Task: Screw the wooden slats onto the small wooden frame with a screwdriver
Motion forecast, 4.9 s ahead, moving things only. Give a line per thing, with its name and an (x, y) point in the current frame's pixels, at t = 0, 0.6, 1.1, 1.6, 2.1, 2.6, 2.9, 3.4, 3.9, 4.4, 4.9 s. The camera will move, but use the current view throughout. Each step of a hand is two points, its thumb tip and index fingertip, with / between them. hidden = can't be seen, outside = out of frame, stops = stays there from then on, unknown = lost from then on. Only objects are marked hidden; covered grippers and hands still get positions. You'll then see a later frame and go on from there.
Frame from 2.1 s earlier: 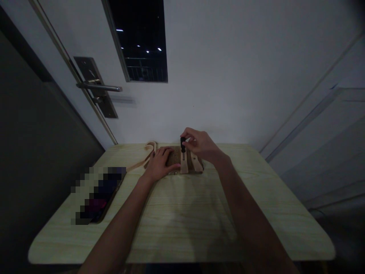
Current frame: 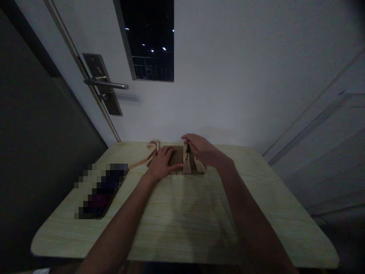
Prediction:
right hand: (188, 142)/(181, 141) (185, 140)/(184, 140) (185, 141)/(189, 139) (193, 140)/(185, 135) (183, 143)/(183, 141) (185, 141)/(182, 141) (190, 142)/(182, 137) (184, 142)/(187, 140) (190, 142)/(184, 135) (185, 144)/(188, 140) (185, 142)/(178, 138)

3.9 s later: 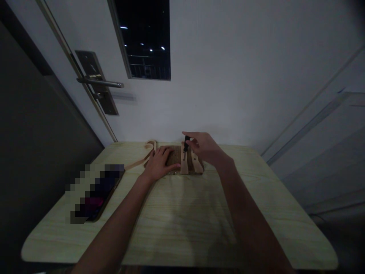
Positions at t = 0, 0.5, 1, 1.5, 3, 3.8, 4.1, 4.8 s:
right hand: (188, 142)/(181, 134) (182, 144)/(186, 140) (182, 142)/(175, 138) (182, 143)/(187, 140) (189, 143)/(179, 139) (189, 140)/(183, 135) (184, 142)/(185, 139) (187, 141)/(184, 141)

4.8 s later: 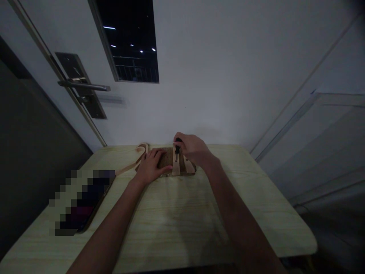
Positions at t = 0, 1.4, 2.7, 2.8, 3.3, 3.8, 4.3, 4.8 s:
right hand: (177, 143)/(174, 143) (176, 144)/(171, 140) (171, 145)/(175, 144) (171, 145)/(174, 146) (170, 146)/(172, 150) (177, 145)/(168, 141) (172, 147)/(178, 145) (180, 147)/(170, 140)

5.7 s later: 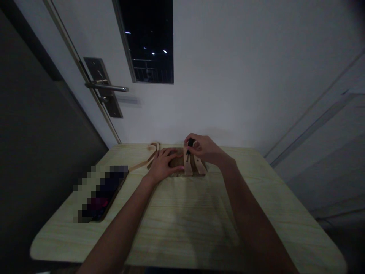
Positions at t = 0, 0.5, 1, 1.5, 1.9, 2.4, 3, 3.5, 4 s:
right hand: (189, 149)/(186, 145) (189, 148)/(186, 146) (185, 144)/(190, 145) (187, 145)/(190, 145) (185, 145)/(187, 145) (186, 145)/(189, 145) (183, 144)/(188, 143) (184, 144)/(186, 143) (186, 143)/(184, 143)

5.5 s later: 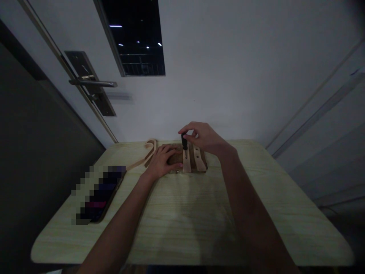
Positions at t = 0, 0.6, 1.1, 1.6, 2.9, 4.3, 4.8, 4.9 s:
right hand: (187, 136)/(179, 134) (187, 136)/(183, 135) (182, 140)/(187, 139) (180, 141)/(182, 142) (180, 139)/(182, 138) (180, 142)/(185, 139) (183, 141)/(181, 142) (186, 143)/(179, 142)

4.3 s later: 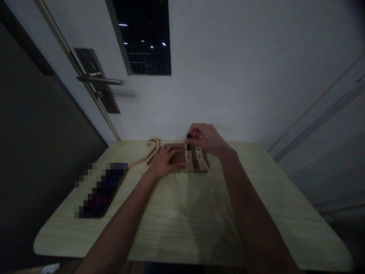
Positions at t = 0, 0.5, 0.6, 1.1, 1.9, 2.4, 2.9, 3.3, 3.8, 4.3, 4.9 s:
right hand: (184, 141)/(188, 138) (187, 141)/(184, 141) (190, 142)/(183, 142) (182, 144)/(184, 142) (188, 148)/(182, 147) (183, 145)/(187, 145) (185, 146)/(182, 140) (190, 148)/(186, 142) (186, 146)/(188, 141) (193, 148)/(187, 144) (183, 143)/(190, 141)

